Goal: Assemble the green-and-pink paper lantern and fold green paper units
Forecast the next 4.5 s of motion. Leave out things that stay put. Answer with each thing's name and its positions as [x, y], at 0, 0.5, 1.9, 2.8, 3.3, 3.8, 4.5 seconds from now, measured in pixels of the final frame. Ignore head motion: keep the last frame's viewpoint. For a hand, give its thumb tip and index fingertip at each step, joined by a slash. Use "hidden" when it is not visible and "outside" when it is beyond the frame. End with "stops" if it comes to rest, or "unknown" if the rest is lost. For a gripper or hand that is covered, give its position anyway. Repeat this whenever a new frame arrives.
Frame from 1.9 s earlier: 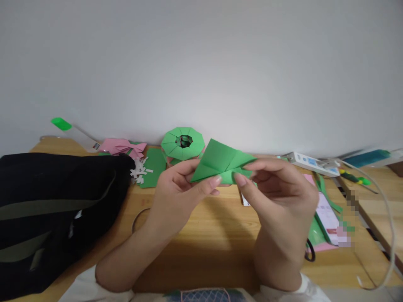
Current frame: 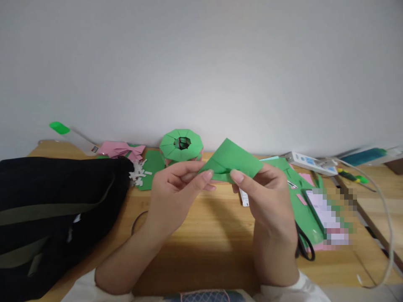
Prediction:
green origami paper: [230, 162] [238, 161] [241, 162] [243, 160] [242, 160] [235, 165] [229, 161]
left hand: [213, 171]/[210, 166] [219, 178]/[214, 170] [215, 174]/[215, 177] [213, 169]/[222, 179] [215, 174]/[219, 180] [221, 180]/[225, 195] [219, 180]/[226, 190]
right hand: [229, 172]/[236, 181] [231, 170]/[237, 177] [232, 171]/[237, 173] [236, 170]/[242, 174] [236, 170]/[244, 180] [230, 175]/[237, 184] [223, 181]/[224, 179]

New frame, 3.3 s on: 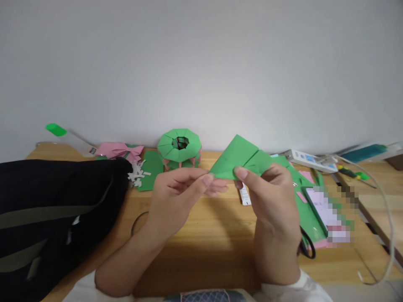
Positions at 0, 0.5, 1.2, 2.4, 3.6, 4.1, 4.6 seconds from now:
green origami paper: [240, 159] [233, 164] [227, 161] [224, 158] [243, 162] [221, 189] [222, 182]
left hand: [214, 174]/[218, 180] [219, 180]/[224, 196] [217, 180]/[224, 190] [213, 176]/[219, 192] [227, 192]/[231, 205] [214, 183]/[212, 186] [211, 176]/[209, 174]
right hand: [234, 169]/[243, 180] [228, 175]/[235, 184] [221, 181]/[222, 179] [243, 165]/[241, 184] [234, 173]/[237, 185] [223, 191]/[226, 201] [241, 173]/[238, 157]

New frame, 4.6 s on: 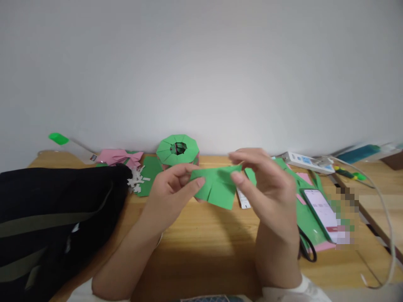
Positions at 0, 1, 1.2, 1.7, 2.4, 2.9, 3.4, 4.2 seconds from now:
green origami paper: [217, 185] [213, 181] [214, 181] [215, 174] [216, 175] [215, 174] [215, 172] [216, 177]
left hand: [207, 180]/[206, 177] [205, 179]/[204, 168] [206, 181]/[207, 170] [210, 184]/[211, 169] [210, 185]/[214, 169] [213, 184]/[213, 171] [215, 183]/[211, 170] [216, 186]/[214, 174]
right hand: [235, 176]/[231, 161] [226, 199]/[215, 183] [225, 193]/[219, 187] [227, 173]/[231, 171] [229, 174]/[232, 173] [228, 175]/[230, 170] [229, 174]/[230, 167] [223, 173]/[226, 179]

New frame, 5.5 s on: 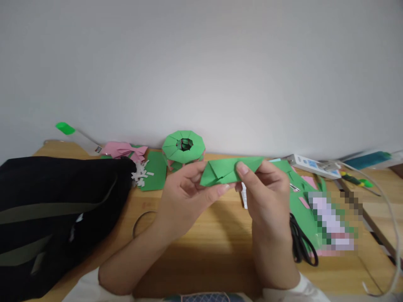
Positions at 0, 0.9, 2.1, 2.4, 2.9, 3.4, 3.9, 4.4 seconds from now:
green origami paper: [231, 170] [231, 169] [246, 166] [248, 165] [249, 167] [247, 175] [247, 172] [231, 186]
left hand: [232, 185]/[230, 170] [224, 178]/[226, 179] [221, 173]/[227, 181] [216, 169]/[223, 178] [220, 175]/[230, 187] [228, 193]/[229, 212] [229, 192]/[225, 209] [233, 210]/[231, 196]
right hand: [238, 166]/[236, 172] [237, 172]/[238, 169] [244, 168]/[248, 183] [245, 167]/[250, 183] [247, 169]/[253, 185] [243, 174]/[252, 190] [243, 170]/[253, 187] [229, 187]/[236, 195]

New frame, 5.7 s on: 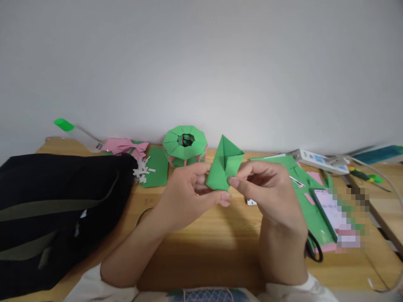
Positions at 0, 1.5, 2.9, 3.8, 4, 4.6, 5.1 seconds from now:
green origami paper: [224, 165] [227, 179] [227, 187] [222, 174] [220, 174] [211, 164] [204, 160]
left hand: [237, 199]/[230, 183] [232, 199]/[238, 192] [233, 189]/[243, 198] [231, 185]/[236, 178] [229, 183]/[232, 176] [224, 174]/[223, 167] [219, 165]/[219, 166]
right hand: [225, 184]/[237, 188] [231, 182]/[241, 197] [234, 181]/[240, 189] [232, 175]/[233, 185] [228, 180]/[230, 189] [234, 169]/[233, 178] [221, 173]/[228, 201]

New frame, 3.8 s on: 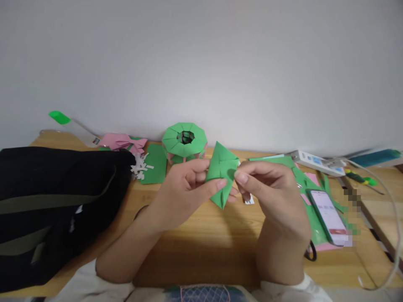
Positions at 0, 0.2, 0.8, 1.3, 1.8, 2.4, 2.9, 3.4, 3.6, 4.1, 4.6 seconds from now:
green origami paper: [222, 172] [221, 172] [211, 162] [204, 158] [206, 158] [222, 171] [227, 180] stops
left hand: [231, 183]/[236, 176] [229, 181]/[233, 174] [225, 171]/[224, 165] [219, 162]/[219, 163] [223, 167]/[221, 164] [230, 181]/[231, 179] [236, 190]/[238, 191] [237, 192]/[236, 198] [236, 191]/[234, 197] [238, 193]/[240, 197] [240, 199]/[242, 202]
right hand: [232, 173]/[233, 183] [228, 178]/[230, 187] [235, 167]/[233, 177] [221, 171]/[227, 199] [234, 170]/[237, 194] [232, 172]/[232, 179] [240, 171]/[241, 176] [245, 171]/[247, 174] [239, 170]/[239, 170] [232, 177]/[234, 182] [243, 170]/[240, 178]

